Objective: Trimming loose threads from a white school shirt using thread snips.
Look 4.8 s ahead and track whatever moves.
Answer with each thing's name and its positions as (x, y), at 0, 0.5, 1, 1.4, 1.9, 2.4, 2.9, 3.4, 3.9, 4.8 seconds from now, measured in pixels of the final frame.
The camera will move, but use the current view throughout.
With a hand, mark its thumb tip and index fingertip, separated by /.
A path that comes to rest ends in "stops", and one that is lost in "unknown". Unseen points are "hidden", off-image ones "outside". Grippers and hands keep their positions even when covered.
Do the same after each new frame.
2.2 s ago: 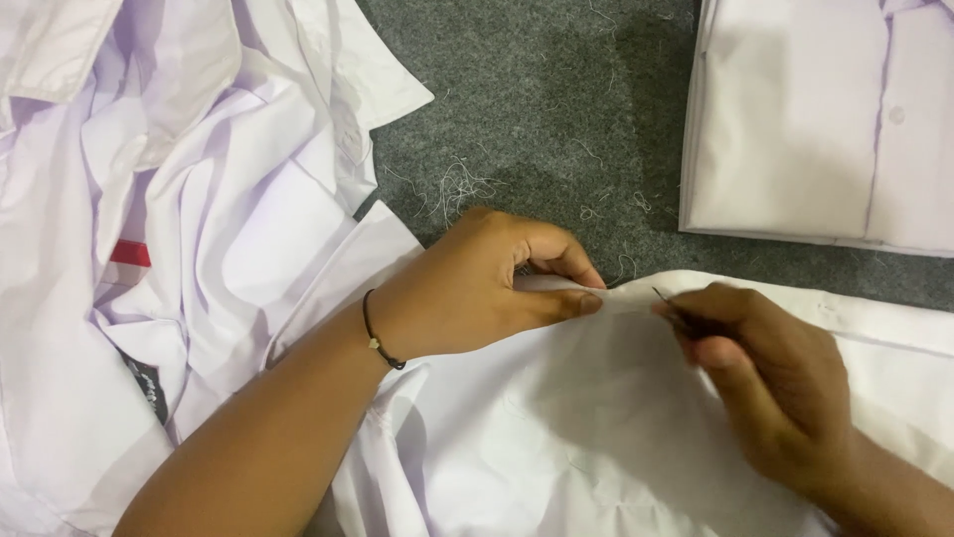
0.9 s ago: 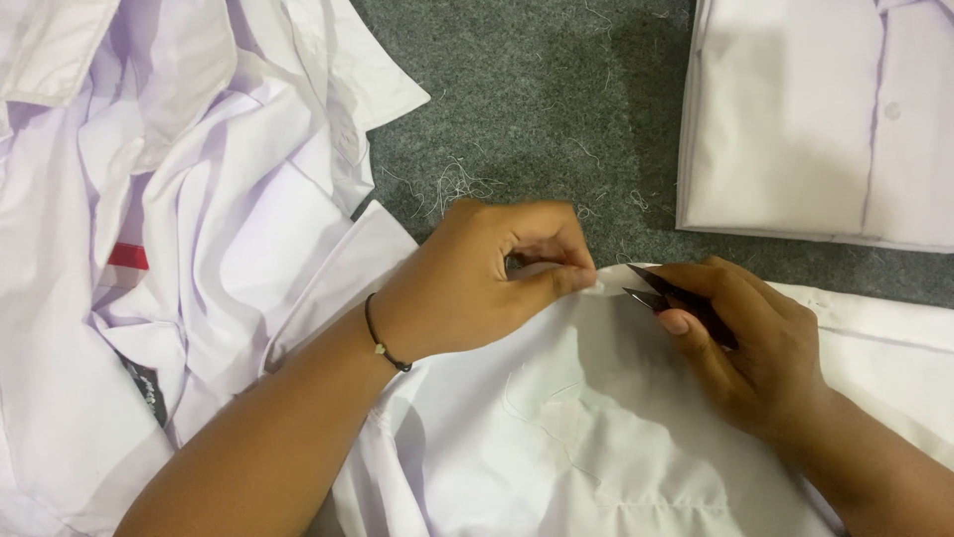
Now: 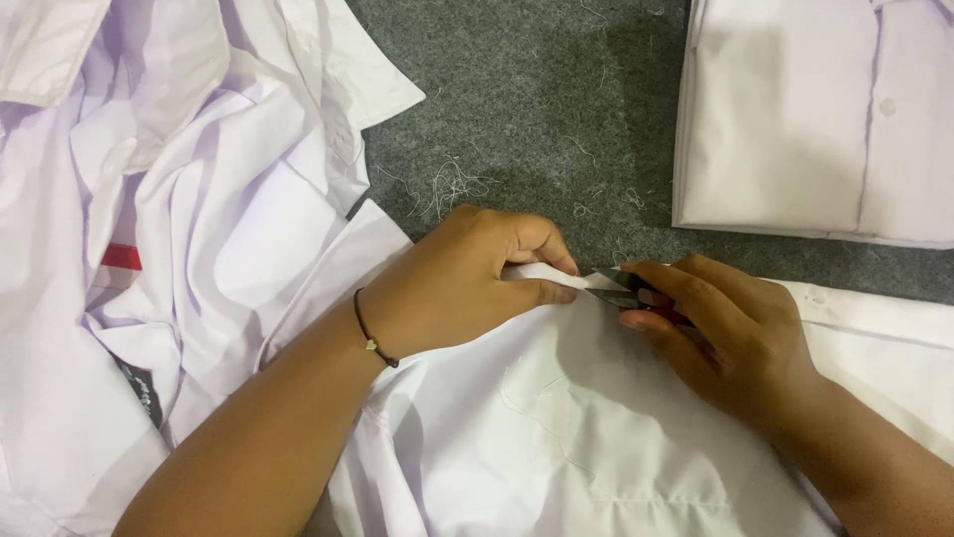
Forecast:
white school shirt: (605, 413) (605, 415) (605, 416) (605, 417) (617, 417) (672, 433) (725, 450) (722, 445) (730, 440) (719, 440)
pink and black thread snips: (650, 300) (638, 302) (635, 303) (643, 300) (759, 240) (817, 268) (836, 273) (816, 265) (774, 367) (761, 373)
left hand: (573, 299)/(566, 282) (573, 303)/(570, 288) (573, 303)/(569, 291) (576, 302)/(568, 292) (583, 275)/(598, 266) (599, 292)/(624, 281) (734, 336)/(729, 320) (710, 326)/(715, 305) (723, 314)/(716, 321) (722, 317)/(718, 324)
right hand: (629, 319)/(636, 267) (622, 321)/(626, 275) (615, 322)/(625, 281) (630, 311)/(632, 278) (793, 239)/(739, 246) (753, 318)/(768, 306) (774, 327)/(816, 312) (764, 322)/(780, 282) (756, 375)/(766, 445) (741, 375)/(753, 436)

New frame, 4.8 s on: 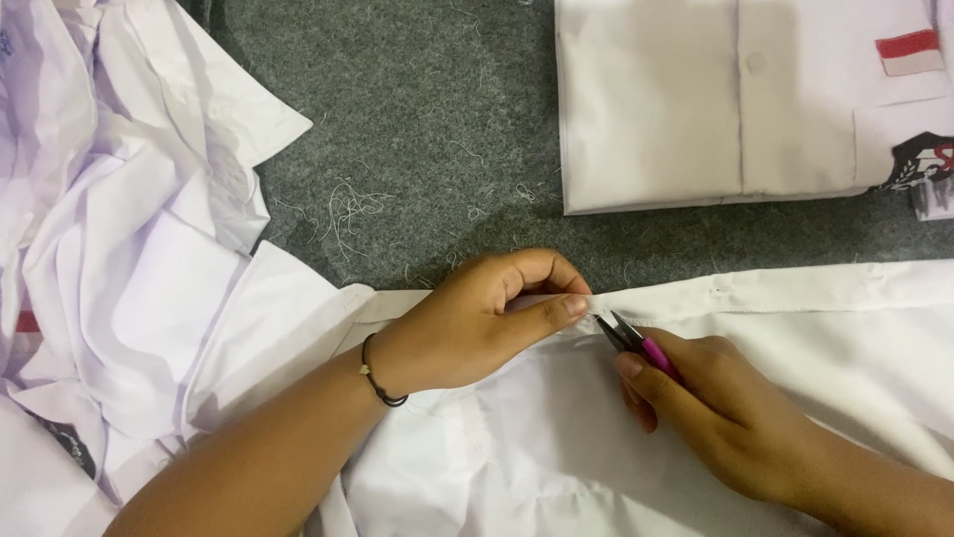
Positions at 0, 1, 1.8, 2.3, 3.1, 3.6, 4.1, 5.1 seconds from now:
white school shirt: (589, 430) (570, 438) (574, 433) (567, 437) (578, 433) (581, 436) (571, 430) (572, 428)
pink and black thread snips: (647, 354) (656, 379) (687, 366) (738, 331) (682, 362) (668, 359) (703, 334) (659, 337)
left hand: (581, 306)/(589, 312) (584, 325)/(591, 320) (582, 324)/(588, 320) (584, 347)/(593, 303) (587, 350)/(605, 315) (588, 339)/(593, 335) (576, 319)/(584, 311) (586, 324)/(584, 324)
right hand: (624, 359)/(647, 418) (641, 368)/(639, 427) (684, 314)/(688, 395) (662, 358)/(665, 318) (640, 342)/(639, 334) (660, 362)/(642, 325) (664, 330)/(670, 285) (630, 356)/(636, 312)

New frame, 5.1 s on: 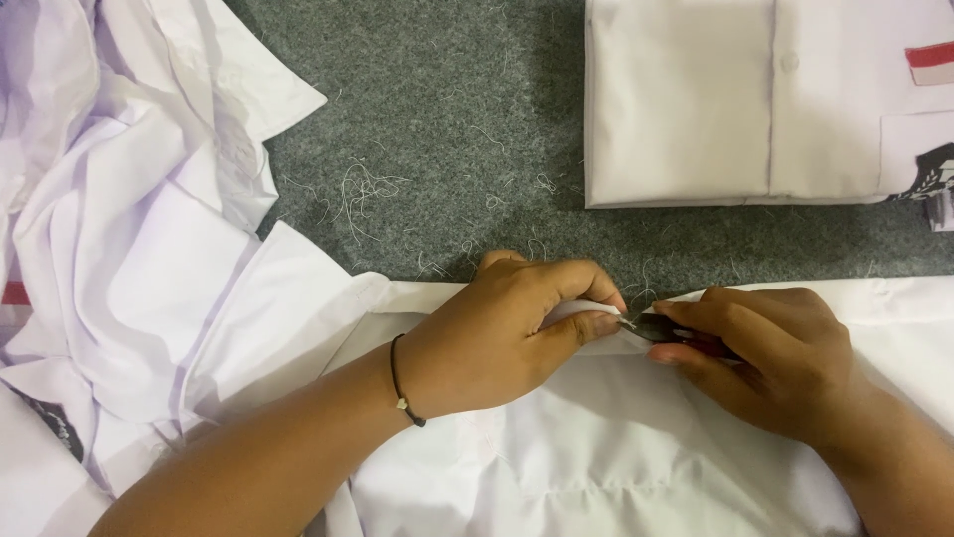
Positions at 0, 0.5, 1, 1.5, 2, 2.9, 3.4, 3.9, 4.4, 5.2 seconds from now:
pink and black thread snips: (689, 337) (690, 334) (686, 337) (701, 332) (699, 327) (697, 329) (741, 281) (755, 314) (754, 326) (753, 322)
left hand: (618, 321)/(613, 320) (617, 318)/(611, 322) (614, 320)/(610, 324) (616, 318)/(611, 318) (614, 315)/(613, 315) (613, 315)/(611, 315) (616, 315)/(627, 307) (604, 278)/(599, 266) (620, 316)/(645, 305) (618, 328)/(649, 304)
right hand: (657, 355)/(665, 310) (656, 346)/(665, 315) (657, 357)/(663, 312) (672, 352)/(680, 307) (669, 350)/(683, 302) (664, 343)/(678, 311) (760, 282)/(735, 266) (673, 322)/(744, 305) (674, 331)/(737, 313) (682, 319)/(703, 291)

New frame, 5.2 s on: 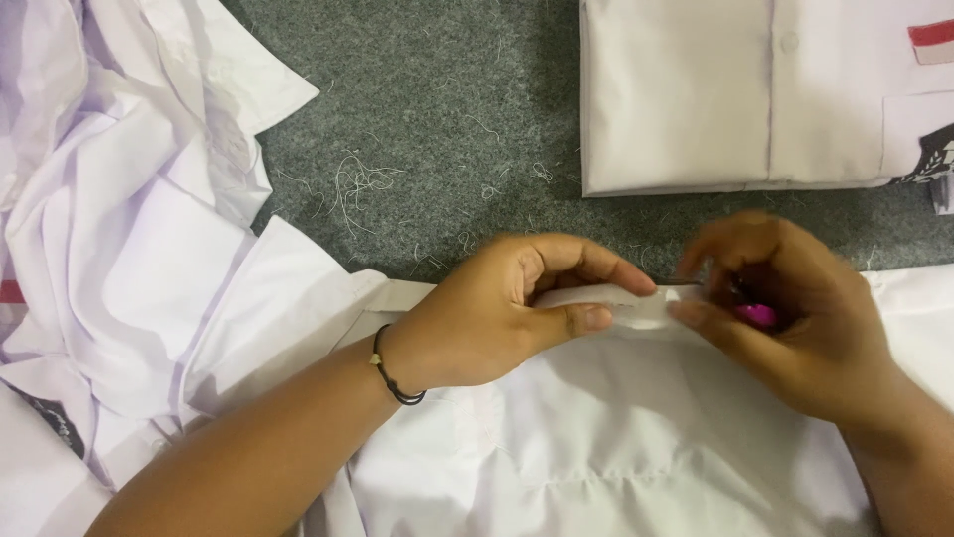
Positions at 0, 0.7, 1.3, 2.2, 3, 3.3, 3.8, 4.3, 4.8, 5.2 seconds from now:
pink and black thread snips: (751, 309) (702, 335) (702, 328) (690, 334) (694, 331) (692, 331) (691, 332) (697, 336) (677, 328) (675, 328)
left hand: (614, 317)/(645, 292) (608, 313)/(648, 288) (611, 314)/(649, 288) (615, 296)/(644, 292) (621, 302)/(622, 284) (616, 299)/(621, 273) (615, 296)/(625, 275) (609, 294)/(616, 264) (602, 296)/(600, 256) (599, 291)/(593, 253)
right hand: (680, 307)/(701, 278) (686, 340)/(704, 359) (683, 335)/(707, 359) (675, 337)/(667, 335) (676, 338)/(671, 337) (669, 335)/(664, 334) (671, 338)/(660, 328) (657, 351)/(663, 292) (642, 337)/(656, 293) (638, 332)/(656, 298)

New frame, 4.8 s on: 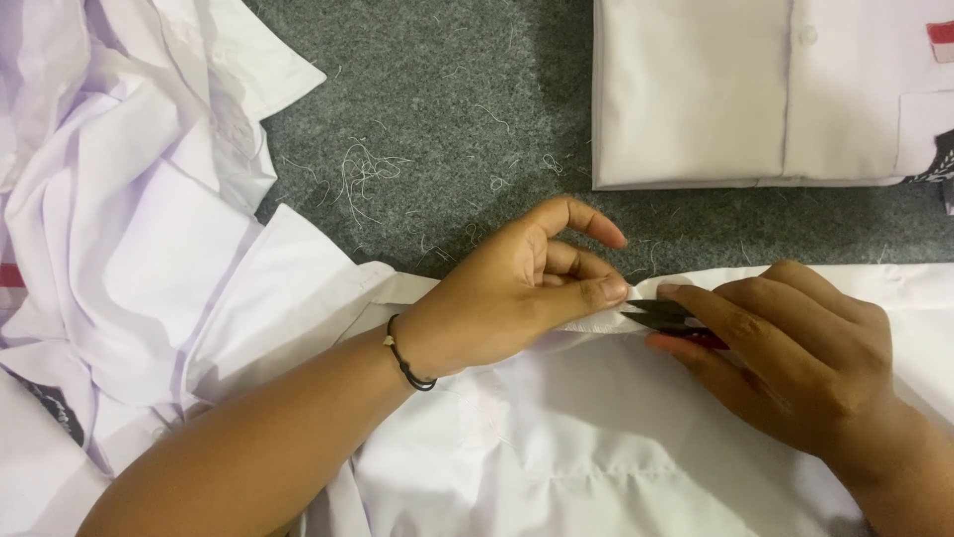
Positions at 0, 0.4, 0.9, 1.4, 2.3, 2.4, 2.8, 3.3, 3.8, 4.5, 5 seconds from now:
white school shirt: (607, 415) (607, 415) (609, 414) (629, 413) (627, 450) (603, 448) (612, 439) (615, 425) (611, 409) (605, 414) (610, 417)
pink and black thread snips: (692, 325) (690, 325) (752, 300) (827, 259) (769, 258) (698, 264) (693, 265) (691, 278) (764, 255) (667, 309) (674, 308)
left hand: (617, 291)/(614, 251) (613, 287)/(607, 247) (618, 283)/(622, 253) (643, 300)/(643, 266) (477, 262)/(531, 233) (442, 280)/(476, 250) (612, 298)/(633, 237) (594, 311)/(599, 285) (589, 272)/(597, 267) (604, 285)/(607, 279) (612, 284)/(610, 286)
right hand: (656, 333)/(671, 289) (652, 328)/(670, 294) (699, 313)/(724, 255) (753, 278)/(790, 274) (719, 259)/(741, 253) (669, 270)/(680, 258) (669, 266)/(668, 268) (653, 270)/(645, 259) (719, 246)/(742, 269) (639, 313)/(665, 375) (643, 307)/(666, 382)

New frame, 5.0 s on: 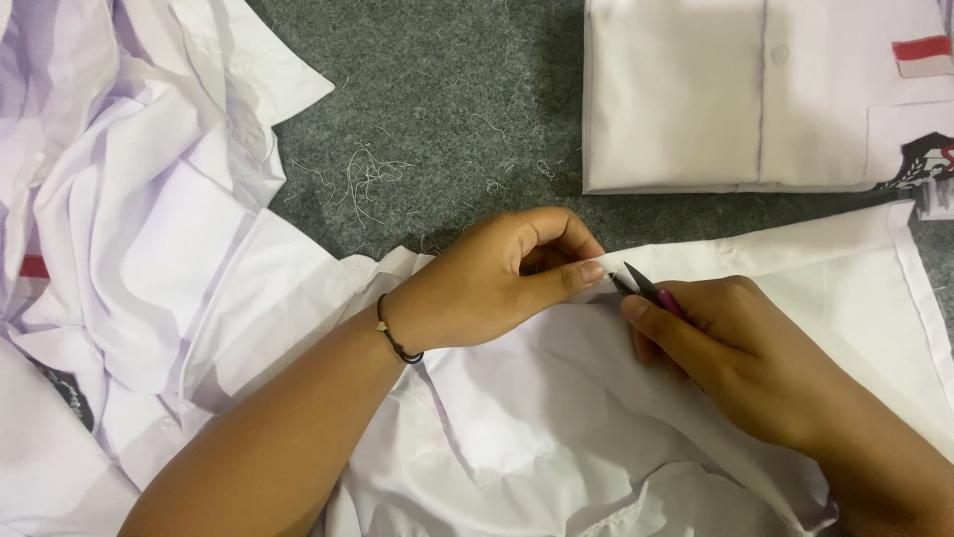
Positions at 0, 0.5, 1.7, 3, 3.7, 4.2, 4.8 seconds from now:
white school shirt: (599, 397) (595, 395) (589, 396) (575, 402) stops
pink and black thread snips: (660, 300) (658, 299) (654, 308) (675, 346) (728, 328) (710, 303) (689, 302)
left hand: (601, 272)/(600, 277) (598, 255)/(603, 265) (599, 259)/(598, 270) (598, 273)/(607, 273) (594, 282)/(609, 232) (607, 280)/(618, 234) (609, 284)/(623, 243)
right hand: (632, 299)/(654, 370) (630, 298)/(676, 346) (634, 302)/(662, 323) (664, 280)/(668, 374) (768, 287)/(680, 350) (657, 320)/(702, 264) (636, 314)/(683, 269)

